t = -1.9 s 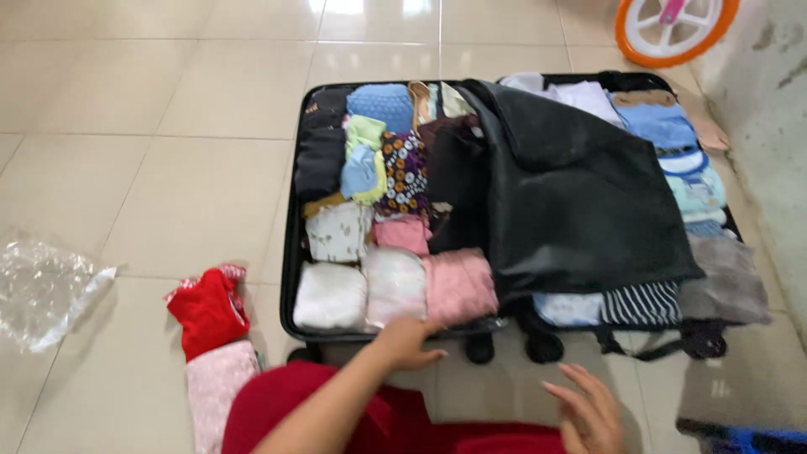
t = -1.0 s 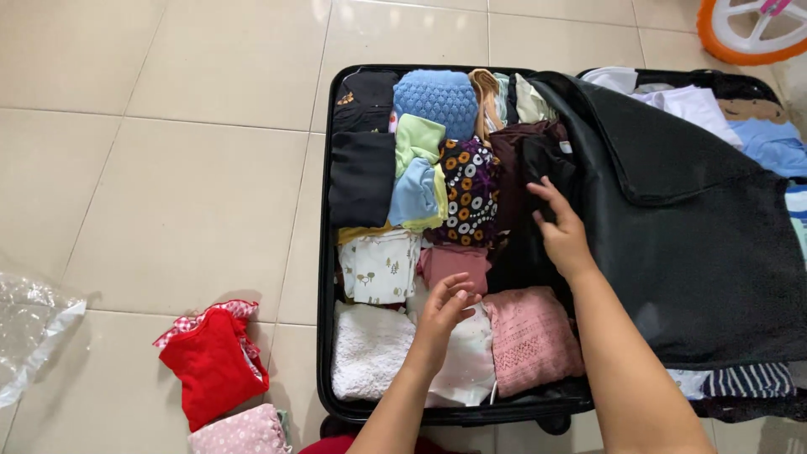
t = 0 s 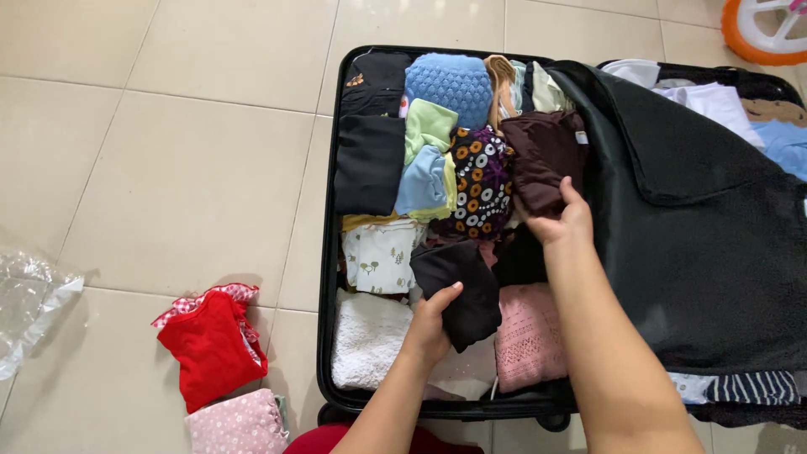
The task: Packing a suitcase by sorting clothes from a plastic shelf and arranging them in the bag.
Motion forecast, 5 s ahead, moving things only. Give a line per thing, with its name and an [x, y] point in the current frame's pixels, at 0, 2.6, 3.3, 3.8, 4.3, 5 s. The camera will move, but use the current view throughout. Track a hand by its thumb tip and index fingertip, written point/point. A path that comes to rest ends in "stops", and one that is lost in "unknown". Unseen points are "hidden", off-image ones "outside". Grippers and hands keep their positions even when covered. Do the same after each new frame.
small black folded garment: [456, 290] hidden hidden hidden hidden outside
dark brown folded garment: [545, 161] outside outside outside outside outside
right hand: [563, 174]/[542, 175] outside outside outside outside outside

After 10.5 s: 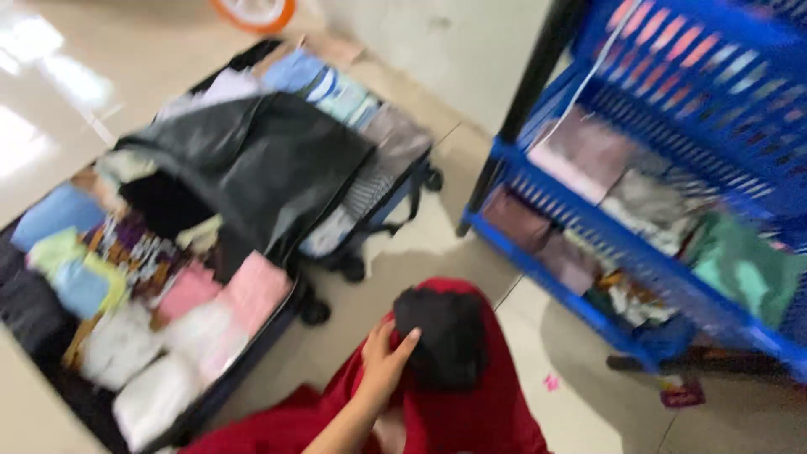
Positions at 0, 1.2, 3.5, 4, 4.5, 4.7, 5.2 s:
small black folded garment: [441, 335] [442, 347] outside outside hidden hidden hidden
left hand: [414, 336]/[393, 323] [443, 361]/[445, 321] unknown

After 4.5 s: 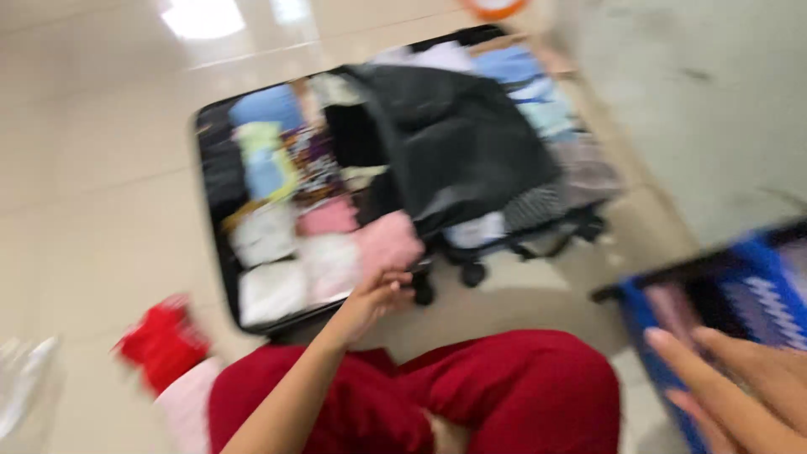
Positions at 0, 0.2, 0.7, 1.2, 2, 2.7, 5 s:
jet-black folded garment: [354, 134] [354, 134] [354, 134] [343, 128] [359, 295] [561, 390] outside
left hand: [394, 288]/[404, 274] [338, 281]/[340, 265] [318, 269]/[328, 259] [317, 266]/[330, 254] [363, 294]/[382, 284] [519, 361]/[538, 345] unknown
right hand: [644, 373]/[620, 326] [495, 299]/[472, 264] [364, 183]/[355, 156] [375, 156]/[370, 125] [394, 337]/[405, 269] [589, 407]/[614, 357] outside

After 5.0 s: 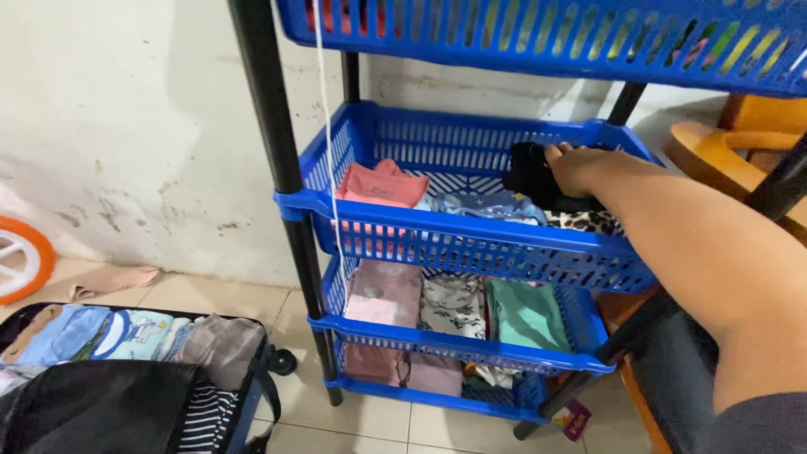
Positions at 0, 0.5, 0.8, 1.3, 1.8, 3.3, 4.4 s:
jet-black folded garment: [545, 177] [540, 156] hidden hidden hidden hidden hidden
right hand: [568, 169]/[549, 147] [527, 146]/[526, 126] unknown

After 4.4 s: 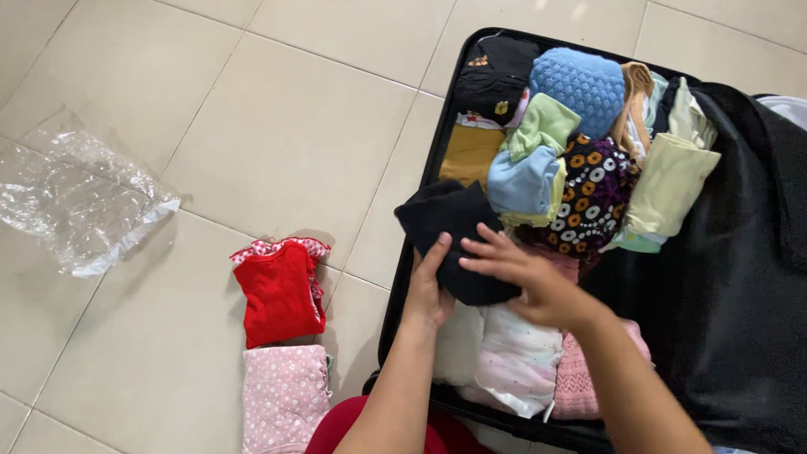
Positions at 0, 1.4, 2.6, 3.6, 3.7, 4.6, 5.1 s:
black folded garment with tan piping: [459, 240] outside outside outside outside outside outside
left hand: [435, 237]/[446, 221] [503, 412]/[617, 443] outside outside outside outside outside
right hand: [521, 298]/[468, 257] outside outside outside outside outside outside

